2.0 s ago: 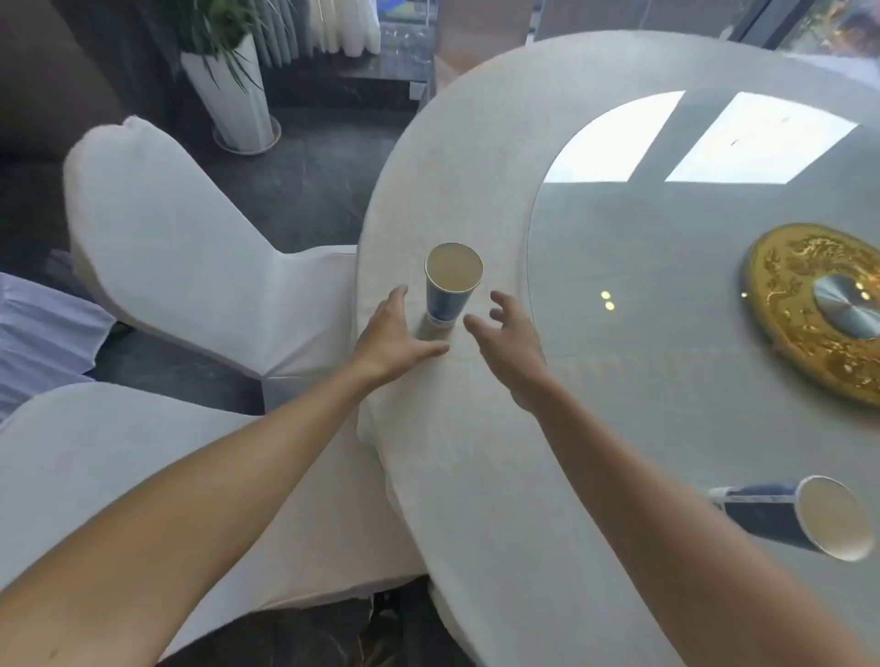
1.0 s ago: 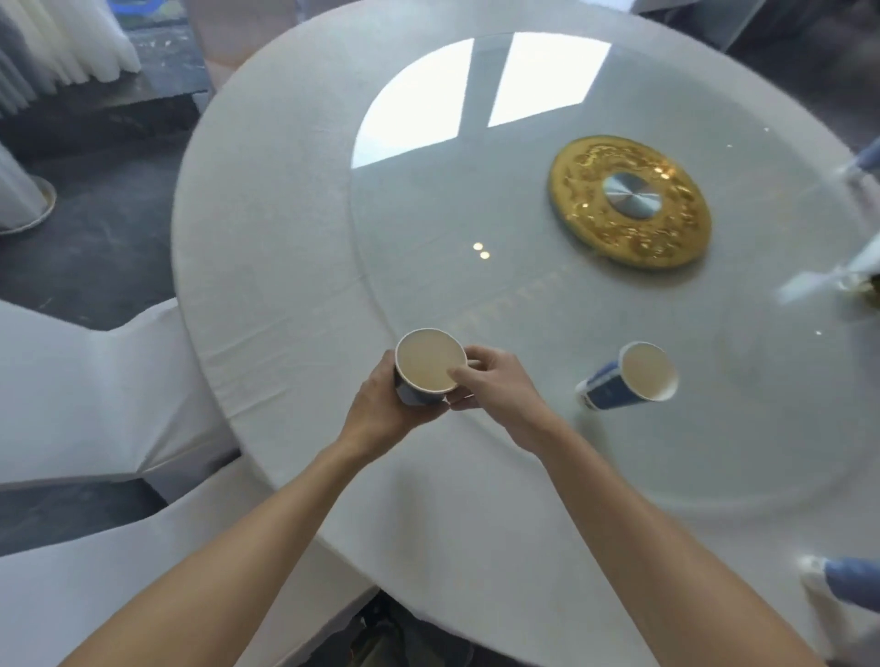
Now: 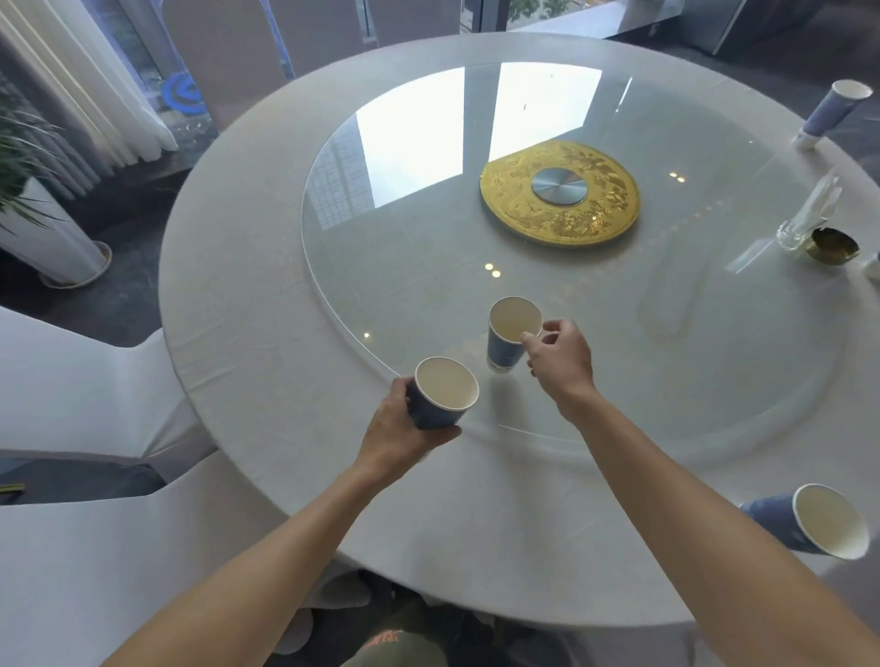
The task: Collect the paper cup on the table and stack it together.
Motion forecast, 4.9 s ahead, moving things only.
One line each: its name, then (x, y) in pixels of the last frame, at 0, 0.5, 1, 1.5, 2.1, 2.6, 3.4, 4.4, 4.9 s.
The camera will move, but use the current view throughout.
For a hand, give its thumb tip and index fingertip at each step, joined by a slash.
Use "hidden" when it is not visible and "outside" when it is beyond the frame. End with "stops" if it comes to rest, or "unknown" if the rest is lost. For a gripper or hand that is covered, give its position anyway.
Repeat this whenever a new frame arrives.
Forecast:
blue paper cup: (440, 396) (438, 371) (459, 369) (538, 387) (630, 481) (712, 550) outside outside outside
blue paper cup: (510, 333) (512, 327) (538, 312) (583, 376) (643, 473) (703, 527) outside outside outside
blue paper cup: (804, 523) (804, 523) (804, 523) (804, 523) (804, 523) (768, 507) (801, 640) outside outside
left hand: (457, 431)/(424, 386) (454, 403)/(428, 366) (463, 401)/(450, 362) (548, 425)/(541, 377) (635, 520)/(641, 461) (717, 588)/(701, 515) outside outside outside
right hand: (521, 334)/(537, 328) (529, 330)/(537, 310) (581, 324)/(574, 310) (628, 375)/(615, 362) (695, 477)/(680, 471) (839, 543)/(855, 516) outside outside outside

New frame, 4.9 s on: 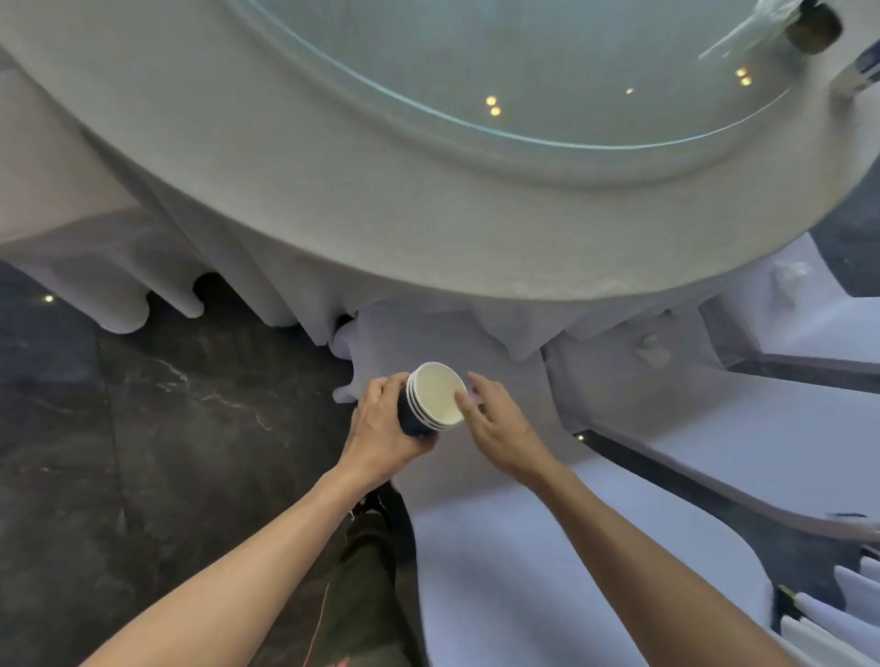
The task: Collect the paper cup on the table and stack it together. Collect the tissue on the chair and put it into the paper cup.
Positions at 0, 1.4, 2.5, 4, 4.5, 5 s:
blue paper cup: (418, 411) (571, 414) (853, 465) (640, 359) (695, 361) outside
blue paper cup: (429, 402) (582, 401) (867, 453) (643, 351) (697, 352) outside
blue paper cup: (437, 395) (573, 383) (832, 422) (634, 346) (684, 347) outside
crumpled white tissue: (653, 352) (653, 352) (653, 352) (653, 352) (738, 318) outside
left hand: (437, 437)/(413, 379) (601, 448)/(573, 370) outside/(845, 424) (663, 372)/(626, 342) (718, 375)/(680, 342) outside
right hand: (459, 389)/(463, 387) (623, 385)/(617, 374) outside (653, 367)/(632, 347) (729, 322)/(722, 316) outside

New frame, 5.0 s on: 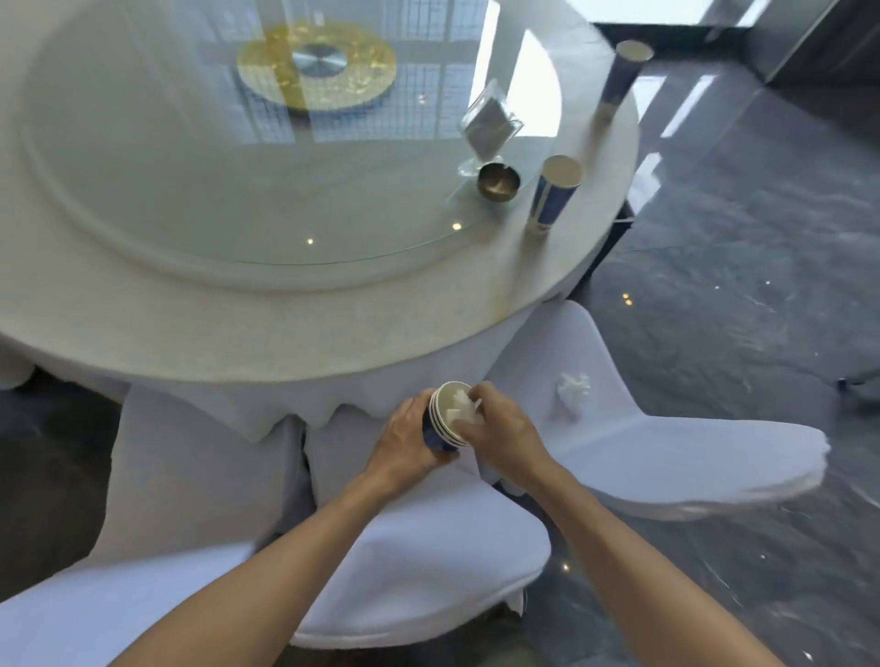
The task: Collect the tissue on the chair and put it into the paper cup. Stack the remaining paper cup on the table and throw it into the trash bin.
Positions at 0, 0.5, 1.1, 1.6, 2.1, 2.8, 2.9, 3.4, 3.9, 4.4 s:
blue paper cup: (437, 425) (584, 446) (575, 377) (554, 381) (549, 400) (678, 346) (714, 345) (821, 345) (797, 277) (812, 220)
blue paper cup: (445, 418) (592, 436) (581, 370) (559, 375) (553, 393) (685, 341) (720, 340) (826, 337) (798, 267) (810, 210)
blue paper cup: (454, 411) (603, 426) (587, 365) (563, 370) (557, 389) (691, 335) (727, 334) (832, 324) (799, 256) (807, 196)
crumpled white tissue: (573, 392) (573, 392) (573, 392) (573, 392) (578, 402) (688, 336) (726, 333) hidden hidden hidden
left hand: (462, 456)/(446, 400) (614, 476)/(589, 413) (598, 398)/(569, 360) (574, 397)/(546, 366) (569, 412)/(541, 384) (706, 366)/(681, 322) (741, 364)/(717, 320) (848, 354)/(815, 313) (826, 275)/(785, 251) (831, 214)/(796, 200)
right hand: (463, 419)/(471, 407) (611, 426)/(584, 472) (631, 360)/(625, 347) (587, 389)/(579, 366) (588, 401)/(582, 403) (701, 341)/(691, 338) (739, 339)/(728, 331) (862, 335)/(855, 359) (868, 234)/(872, 263) (843, 185)/(830, 207)

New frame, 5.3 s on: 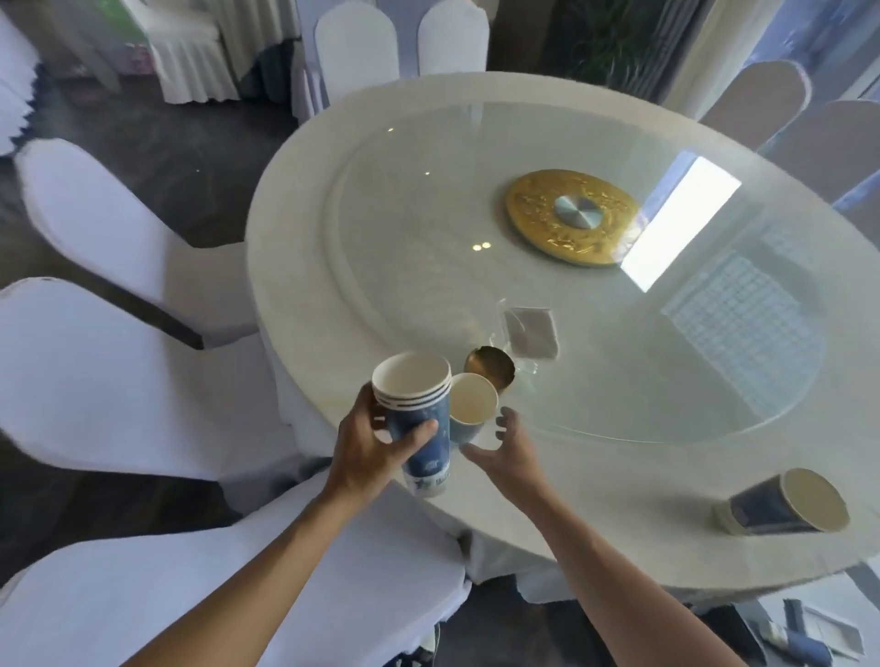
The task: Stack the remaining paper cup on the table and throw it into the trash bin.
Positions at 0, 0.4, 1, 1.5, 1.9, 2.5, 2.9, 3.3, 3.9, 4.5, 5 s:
blue paper cup: (419, 429) (424, 380) (639, 394) (754, 499) (784, 501) (780, 427) (852, 368) outside outside hidden hidden
blue paper cup: (414, 400) (417, 352) (638, 374) (756, 487) (786, 491) (779, 416) (851, 357) outside outside hidden hidden
blue paper cup: (413, 378) (413, 335) (633, 355) (744, 468) (772, 471) (767, 406) (833, 346) outside outside outside outside
blue paper cup: (469, 407) (465, 405) (606, 463) (704, 528) (728, 526) (743, 454) (813, 405) (879, 460) (868, 575) hidden hidden
blue paper cup: (784, 505) (784, 505) (784, 505) (784, 505) (784, 505) (783, 492) (811, 487) (835, 502) (868, 586) outside outside
left hand: (431, 427)/(402, 387) (438, 373)/(405, 343) (663, 404)/(613, 350) (788, 534)/(732, 457) (824, 536)/(760, 452) (799, 447)/(773, 380) outside/(841, 323) outside outside outside outside
right hand: (458, 449)/(492, 417) (450, 432)/(468, 400) (606, 477)/(629, 446) (723, 531)/(744, 503) (774, 554)/(776, 526) (766, 497)/(807, 490) (803, 496)/(835, 490) (825, 505)/(861, 499) (867, 575)/outside outside outside

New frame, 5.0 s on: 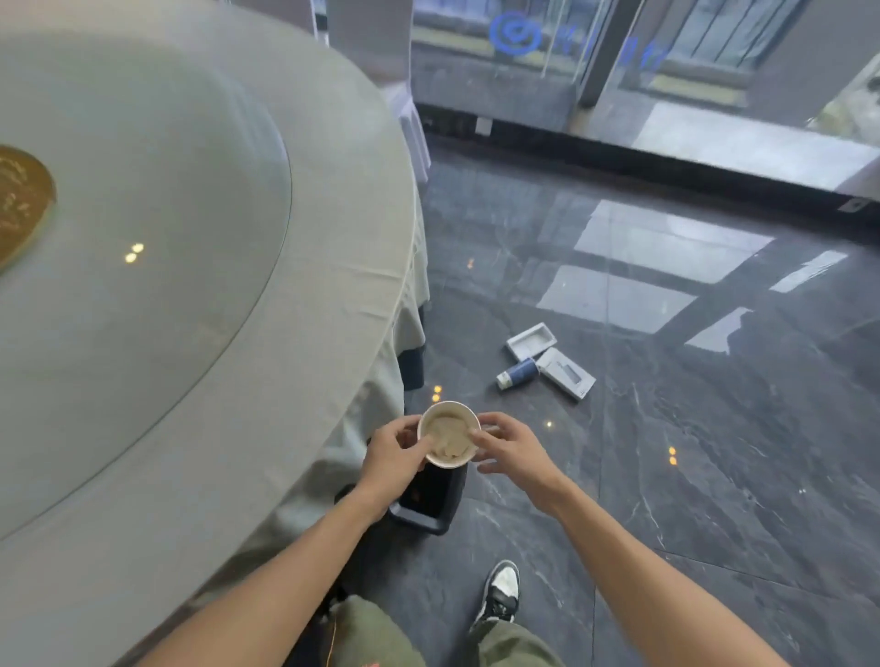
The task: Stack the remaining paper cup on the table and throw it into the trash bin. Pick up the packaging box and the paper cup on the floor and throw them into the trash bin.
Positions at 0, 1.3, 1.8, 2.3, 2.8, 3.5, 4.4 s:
blue paper cup: (448, 435) (418, 496) (429, 479) hidden hidden hidden hidden
blue paper cup: (448, 446) (418, 501) hidden hidden hidden hidden hidden
left hand: (431, 441)/(432, 424) (405, 501)/(410, 506) (414, 496)/(412, 488) (534, 425)/(512, 415) (610, 315)/(585, 306) (580, 310)/(555, 295) (538, 375)/(526, 372)
right hand: (470, 434)/(467, 429) (431, 496)/(430, 493) (438, 492)/(437, 494) (566, 445)/(562, 435) (642, 337)/(643, 324) (605, 312)/(615, 300) (550, 371)/(563, 363)

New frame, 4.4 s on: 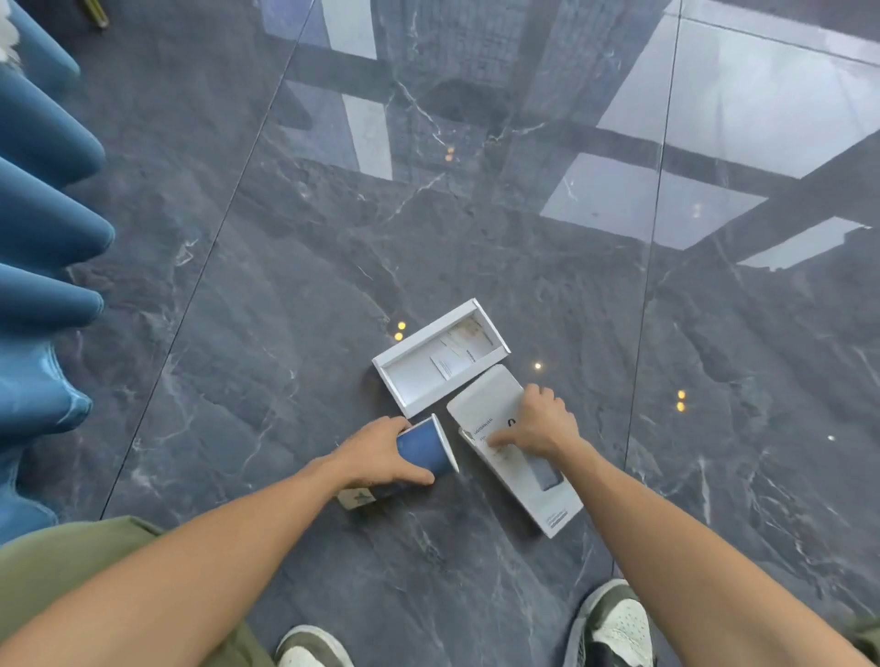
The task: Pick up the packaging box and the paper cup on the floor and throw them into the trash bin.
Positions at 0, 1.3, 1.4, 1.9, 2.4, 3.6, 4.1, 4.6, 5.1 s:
blue paper cup: (410, 457) (437, 413) (443, 410) (429, 493) hidden hidden hidden hidden hidden
white packaging box: (516, 450) (489, 411) (494, 411) (536, 480) hidden hidden hidden hidden hidden
white inner box tray: (440, 356) (475, 318) (484, 316) (516, 293) hidden hidden hidden hidden hidden
left hand: (435, 479)/(412, 452) (461, 388)/(460, 389) (464, 384)/(466, 387) (467, 464)/(471, 440) unknown
right hand: (486, 441)/(526, 405) (491, 381)/(489, 382) (495, 380)/(490, 380) (542, 440)/(532, 443) unknown

